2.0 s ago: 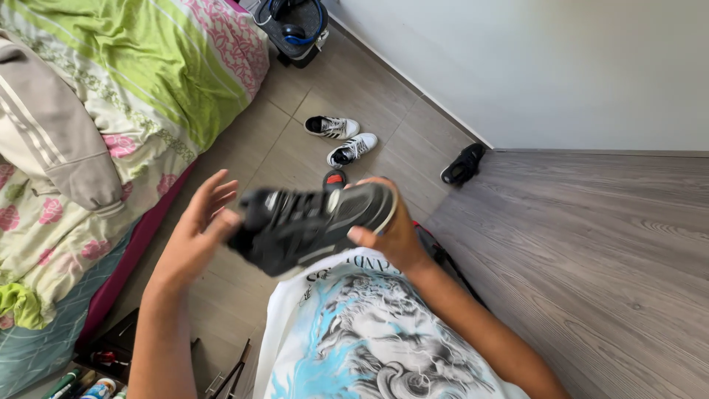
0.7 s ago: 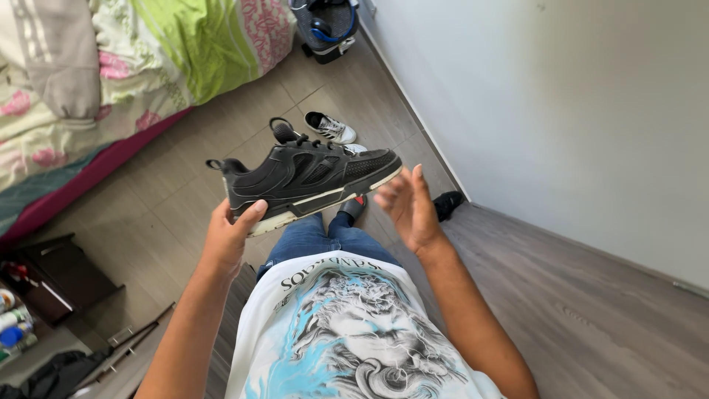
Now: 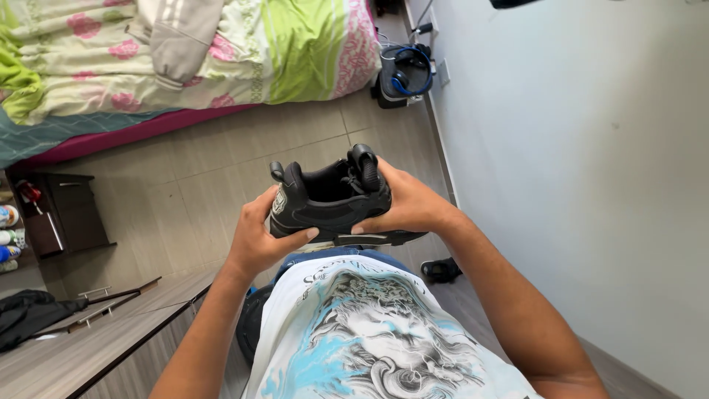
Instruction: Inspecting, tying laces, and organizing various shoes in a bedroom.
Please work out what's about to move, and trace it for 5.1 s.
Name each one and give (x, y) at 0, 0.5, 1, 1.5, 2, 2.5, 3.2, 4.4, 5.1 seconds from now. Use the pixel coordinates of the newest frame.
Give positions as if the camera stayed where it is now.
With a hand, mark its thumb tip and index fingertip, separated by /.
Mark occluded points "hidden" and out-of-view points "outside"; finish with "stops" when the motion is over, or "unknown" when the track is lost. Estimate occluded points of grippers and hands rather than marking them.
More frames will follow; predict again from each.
black sneaker with white sole: (338, 208) (318, 195) (319, 191) (320, 188) (322, 198) (318, 203) (306, 202) (307, 202) (310, 197)
left hand: (315, 233)/(303, 203) (291, 229)/(276, 174) (289, 210)/(273, 160) (286, 205)/(274, 147) (295, 205)/(289, 172) (291, 196)/(289, 181) (284, 186)/(287, 174) (288, 203)/(282, 173) (288, 199)/(289, 162)
right hand: (359, 231)/(352, 165) (346, 219)/(339, 174) (339, 226)/(348, 166) (343, 225)/(351, 168) (343, 229)/(348, 173) (339, 233)/(341, 179) (326, 236)/(333, 181) (335, 204)/(334, 189) (334, 228)/(338, 182)

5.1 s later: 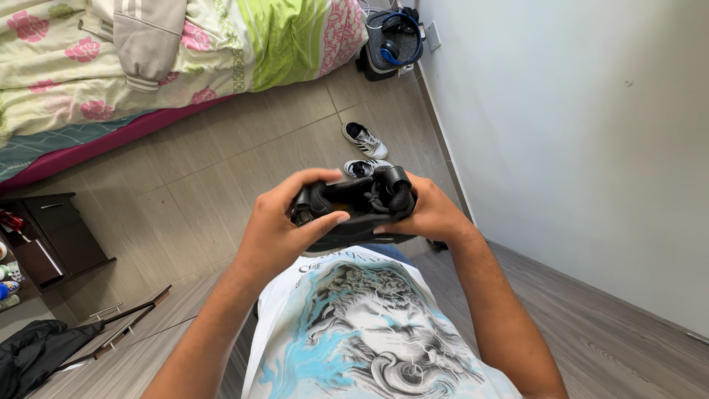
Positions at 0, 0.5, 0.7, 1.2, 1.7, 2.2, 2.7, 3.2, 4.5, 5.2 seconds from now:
black sneaker with white sole: (357, 208) (365, 206) (371, 206) (381, 209) (376, 212) (367, 208) (368, 209) (360, 211) (289, 194) (332, 178)
left hand: (345, 219)/(337, 178) (361, 239)/(353, 189) (370, 227)/(353, 202) (361, 228)/(358, 197) (355, 227)/(351, 200) (340, 219)/(341, 194) (354, 225)/(352, 195) (330, 217)/(310, 170) (253, 194)/(252, 172) (259, 162)/(268, 146)
right hand: (380, 234)/(376, 185) (371, 231)/(372, 190) (377, 230)/(372, 177) (394, 246)/(389, 182) (390, 250)/(389, 181) (391, 221)/(390, 192) (382, 223)/(380, 191) (396, 219)/(388, 187) (318, 215)/(328, 137) (445, 193)/(425, 157)

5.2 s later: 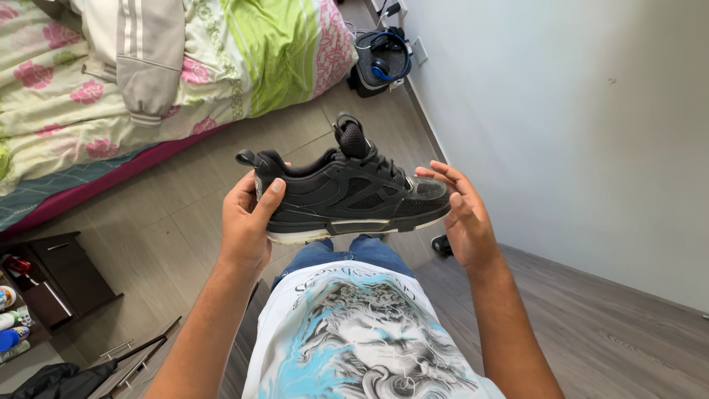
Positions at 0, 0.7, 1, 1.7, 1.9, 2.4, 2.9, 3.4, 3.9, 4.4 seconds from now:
black sneaker with white sole: (348, 193) (441, 189) (454, 192) (450, 189) (451, 189) (417, 177) (384, 174) (389, 189) (391, 211) (410, 220)
left hand: (278, 184)/(284, 168) (380, 189)/(383, 170) (416, 226)/(408, 202) (404, 220)/(398, 203) (403, 222)/(396, 205) (363, 204)/(362, 183) (325, 207)/(326, 182) (306, 189)/(290, 151) (347, 211)/(338, 188) (371, 215)/(361, 199)
right hand: (457, 197)/(433, 165) (518, 194)/(503, 184) (526, 199)/(510, 192) (530, 213)/(509, 193) (521, 210)/(504, 187) (487, 200)/(475, 179) (456, 196)/(447, 178) (452, 213)/(463, 177) (444, 235)/(452, 200) (458, 246)/(471, 202)

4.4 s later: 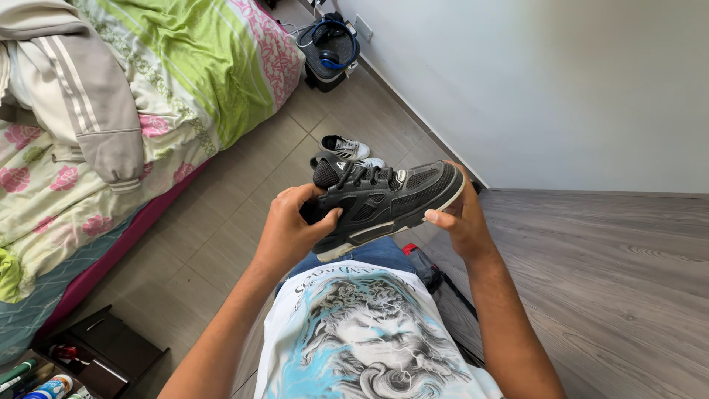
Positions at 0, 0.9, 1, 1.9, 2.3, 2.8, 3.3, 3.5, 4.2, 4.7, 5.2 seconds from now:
black sneaker with white sole: (379, 204) (461, 175) (471, 176) (490, 158) (466, 165) (489, 176) (508, 195) (515, 197) (462, 188) (448, 185) (444, 184)
left hand: (338, 212)/(325, 200) (454, 207)/(460, 198) (466, 208)/(473, 197) (432, 208)/(448, 194) (414, 215)/(426, 210) (450, 229)/(469, 222) (495, 251)/(508, 243) (533, 238)/(535, 217) (461, 193)/(467, 190) (450, 191)/(459, 186) (441, 191)/(448, 189)
right hand: (433, 214)/(435, 166) (507, 192)/(513, 155) (502, 186)/(501, 163) (491, 183)/(500, 168) (474, 186)/(486, 175) (467, 229)/(478, 230) (489, 247)/(482, 239) (485, 243)/(481, 234) (444, 215)/(447, 214) (424, 210)/(420, 210) (426, 206)/(420, 208)

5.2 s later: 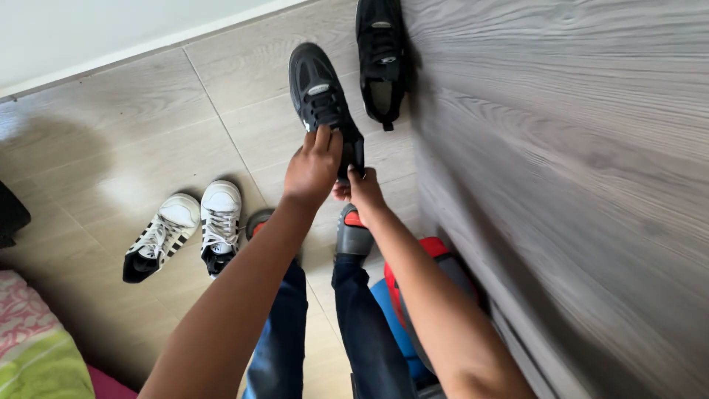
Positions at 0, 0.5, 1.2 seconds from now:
black sneaker with white sole: (326, 109) (331, 77) (344, 73)
left hand: (330, 155)/(335, 136) (328, 115)/(336, 91) (345, 110)/(328, 81)
right hand: (350, 165)/(347, 174) (350, 136)/(344, 146) (358, 130)/(351, 132)

